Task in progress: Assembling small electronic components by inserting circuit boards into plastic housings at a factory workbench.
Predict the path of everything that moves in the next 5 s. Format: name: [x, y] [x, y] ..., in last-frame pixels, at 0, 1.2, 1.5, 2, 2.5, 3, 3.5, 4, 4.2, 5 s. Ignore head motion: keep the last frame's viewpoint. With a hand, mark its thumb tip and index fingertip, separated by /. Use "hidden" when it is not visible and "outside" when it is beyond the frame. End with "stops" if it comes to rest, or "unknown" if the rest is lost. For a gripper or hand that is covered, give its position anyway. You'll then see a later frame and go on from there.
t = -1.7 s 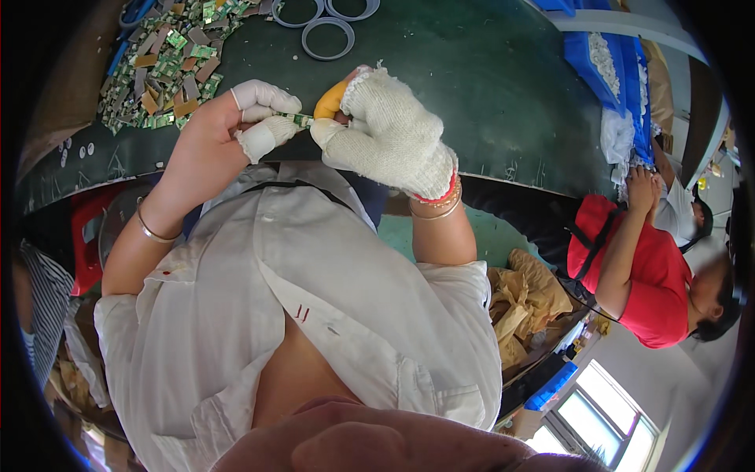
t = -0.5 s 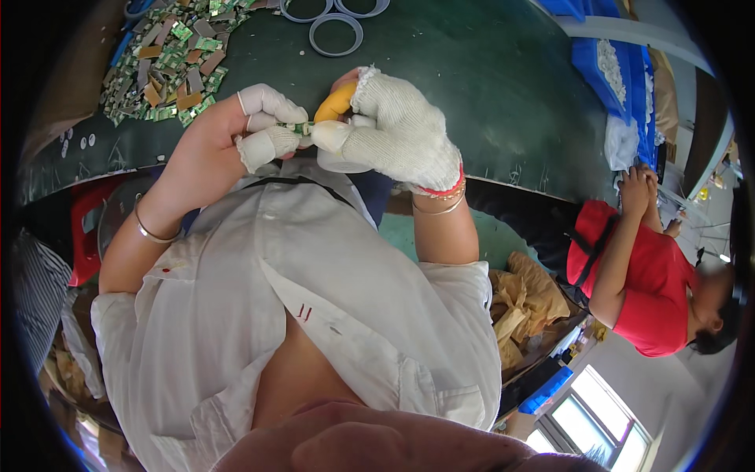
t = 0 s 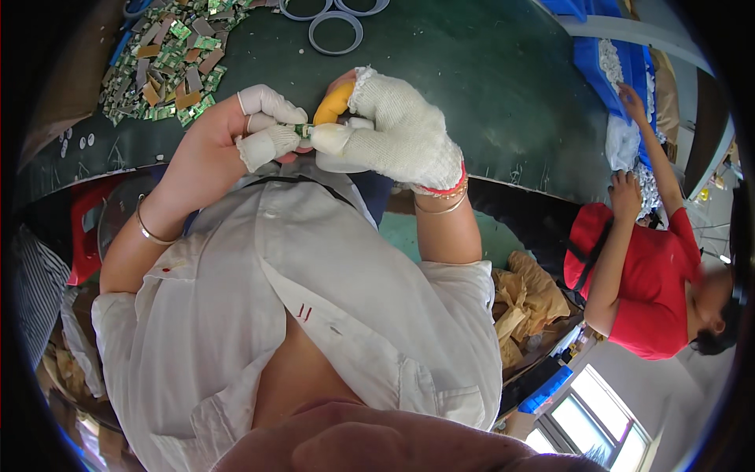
small green circuit board: [300, 130] [297, 133] [300, 124] [311, 116] hidden hidden hidden hidden hidden hidden
white plastic housing: [342, 160] [339, 163] [338, 160] [351, 156] [418, 208] hidden hidden hidden hidden hidden
white plastic housing: hidden hidden hidden hidden hidden outside [307, 120] [249, 84] [275, 78] [279, 103]
grey plastic ring: [336, 34] [336, 34] [336, 34] [336, 34] [336, 34] [336, 34] [336, 34] [310, 84] [282, 103] [280, 106]
left hand: [286, 137]/[299, 123] [282, 136]/[294, 124] [282, 127]/[295, 114] [287, 123]/[302, 105] [271, 86]/[286, 86] [265, 107]/[280, 110] [304, 162]/[311, 56] [240, 79]/[250, 49] [240, 98]/[271, 50] [283, 154]/[277, 56]
right hand: [327, 138]/[339, 124] [311, 154]/[335, 126] [315, 150]/[345, 127] [344, 137]/[356, 118] [450, 202]/[452, 214] outside [318, 123]/[331, 73] [346, 104]/[337, 77] [320, 125]/[313, 102] [327, 110]/[326, 89]

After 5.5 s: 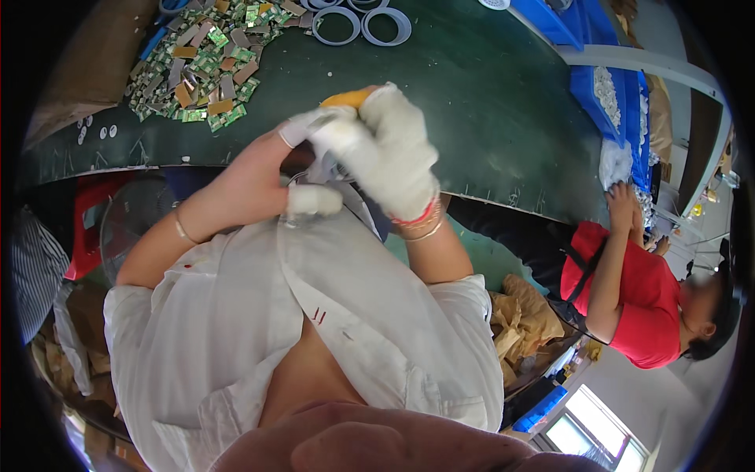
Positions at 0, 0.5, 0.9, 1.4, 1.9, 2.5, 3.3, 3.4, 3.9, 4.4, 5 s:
white plastic housing: [330, 144] [399, 107] [380, 98] hidden hidden hidden [343, 136] [343, 136] [449, 193] [413, 219] hidden
grey plastic ring: [360, 110] [404, 103] [398, 89] hidden hidden hidden hidden hidden hidden hidden hidden
small green circuit board: hidden hidden [313, 102] [325, 128] [322, 148] [324, 153] [327, 153] [328, 153] [499, 146] hidden hidden
mint green plastic housing: hidden hidden hidden hidden hidden hidden [290, 61] [290, 61] [292, 70] [292, 45] [328, 77]
left hand: [329, 196]/[340, 123] [250, 95]/[248, 76] [300, 107]/[307, 88] [311, 136]/[321, 116] [309, 152]/[318, 138] [307, 162]/[318, 149] [314, 160]/[320, 149] [315, 159]/[322, 148] [303, 114]/[319, 54] [300, 64]/[315, 10] [263, 60]/[298, 43]
right hand: [327, 135]/[348, 118] [380, 128]/[400, 113] [375, 128]/[382, 125] [351, 140]/[367, 137] [344, 158]/[363, 149] [342, 169]/[360, 146] [340, 170]/[356, 141] [337, 171]/[353, 143] [490, 195]/[465, 168] [468, 242]/[455, 246] [302, 102]/[349, 41]

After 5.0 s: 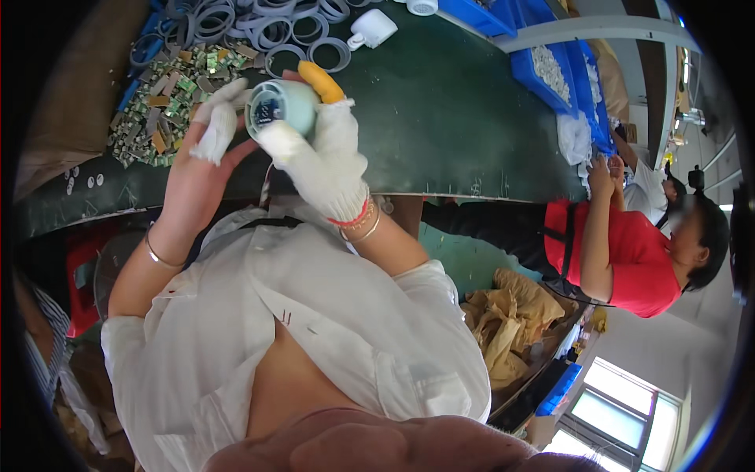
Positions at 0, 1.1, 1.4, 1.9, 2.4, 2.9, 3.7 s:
mint green plastic housing: [281, 110] [242, 168] [256, 176] [254, 170] [274, 115] [270, 120] [290, 153]
grey plastic ring: [284, 61] [283, 141] [294, 170] [288, 137] [279, 129] [275, 139] hidden
left hand: [223, 104]/[250, 84] [245, 189]/[263, 139] [260, 200]/[282, 153] [257, 184]/[275, 133] [275, 162]/[268, 89] [283, 176]/[258, 92] [295, 203]/[296, 129]
right hand: [261, 135]/[292, 75] [302, 172]/[318, 146] [315, 169]/[314, 160] [290, 180]/[299, 148] [314, 147]/[313, 135] [301, 161]/[313, 137] [271, 173]/[292, 126]

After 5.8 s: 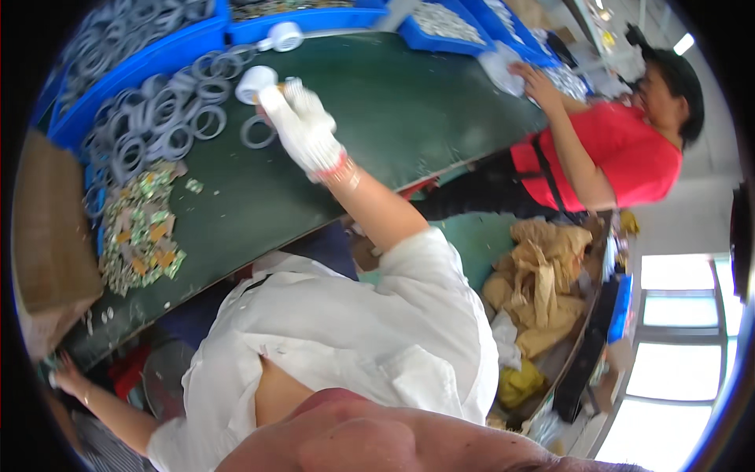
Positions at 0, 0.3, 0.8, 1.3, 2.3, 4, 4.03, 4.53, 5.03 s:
grey plastic ring: [258, 131] [258, 131] [258, 131] [250, 134] [218, 235] [280, 172] [277, 171] hidden hidden
white plastic housing: [284, 37] [267, 38] [296, 29] [212, 235] [217, 218] [282, 180] [279, 179] [250, 206] hidden
small green circuit board: [195, 185] [195, 185] [195, 185] [195, 185] [195, 185] [208, 203] [210, 205] [228, 225] [224, 225]
left hand: [58, 361]/[51, 346] [76, 387]/[70, 382] [131, 303]/[121, 284] [199, 236]/[210, 207] [240, 259]/[193, 202] [203, 207]/[207, 189] [203, 209]/[207, 194] [219, 231]/[217, 218] [214, 231]/[214, 218]
right hand: [266, 94]/[271, 105] [268, 28]/[298, 28] [283, 38]/[301, 37] [265, 151]/[272, 140] [240, 231]/[230, 225] [272, 221]/[271, 209] [270, 217]/[270, 207] [252, 223]/[252, 215] [248, 228]/[250, 217]

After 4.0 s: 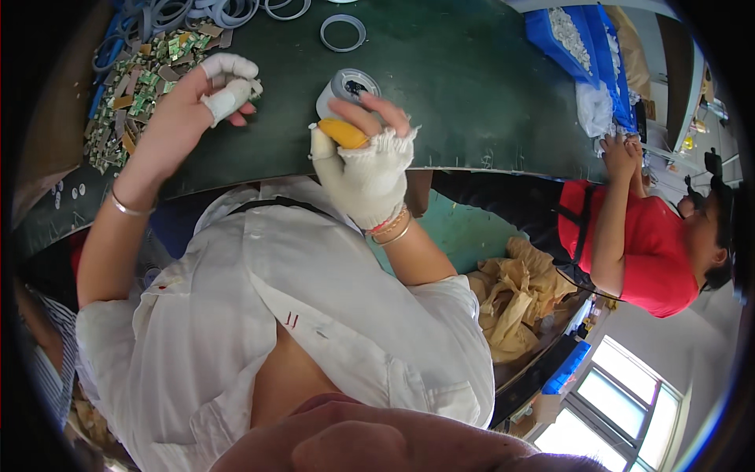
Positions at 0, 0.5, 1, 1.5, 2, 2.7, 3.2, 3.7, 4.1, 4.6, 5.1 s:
white plastic housing: [349, 97] [302, 109] hidden hidden hidden hidden hidden [409, 172] [386, 177] hidden hidden
small green circuit board: [256, 88] [268, 122] [263, 119] [244, 98] [263, 134] [264, 138] [263, 150] [425, 106] hidden hidden hidden
white plastic housing: hidden hidden hidden hidden hidden hidden hidden hidden hidden outside [219, 72]
left hand: [245, 89]/[258, 73] [254, 124]/[258, 107] [247, 122]/[253, 106] [223, 107]/[237, 92] [249, 141]/[254, 123] [251, 148]/[253, 132] [255, 161]/[257, 146] [273, 146]/[281, 74] [253, 120]/[260, 88] [261, 128]/[267, 102] [193, 80]/[214, 51]
right hand: [321, 135]/[328, 124] [298, 132]/[303, 124] [290, 136]/[299, 124] [284, 118]/[294, 108] [291, 138]/[309, 127] [285, 148]/[303, 129] [283, 161]/[292, 132] [423, 158]/[418, 146] [442, 193]/[446, 197] outside [240, 150]/[245, 108]

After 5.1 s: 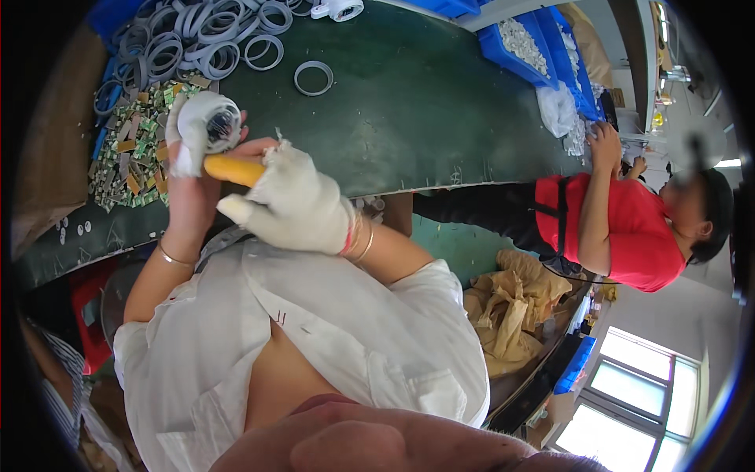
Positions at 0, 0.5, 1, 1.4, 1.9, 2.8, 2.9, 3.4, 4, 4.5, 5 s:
white plastic housing: [212, 122] [211, 179] [232, 196] [234, 149] [238, 157] [264, 178] [263, 181] [319, 141] [328, 130] [329, 123] hidden
grey plastic ring: [314, 78] [262, 139] [258, 166] [250, 169] [243, 178] [293, 149] [298, 147] [320, 136] [329, 126] [336, 114] hidden
grey plastic ring: hidden hidden hidden hidden hidden hidden hidden [219, 68] [232, 100] stops
left hand: [191, 129]/[205, 101] [228, 201]/[221, 136] [243, 222]/[250, 168] [215, 182]/[226, 124] [258, 209]/[225, 127] [278, 221]/[270, 155] [282, 224]/[281, 164] [197, 104]/[209, 81] [221, 158]/[219, 126] [226, 138]/[224, 124] [247, 179]/[253, 164]
right hand: [236, 189]/[238, 153] [289, 162]/[293, 140] [282, 195]/[284, 163] [281, 182]/[277, 174] [269, 191]/[277, 164] [250, 190]/[255, 156] [248, 196]/[256, 158] [299, 108]/[324, 100] [291, 180]/[305, 152] [308, 152]/[312, 144] [278, 178]/[289, 170]

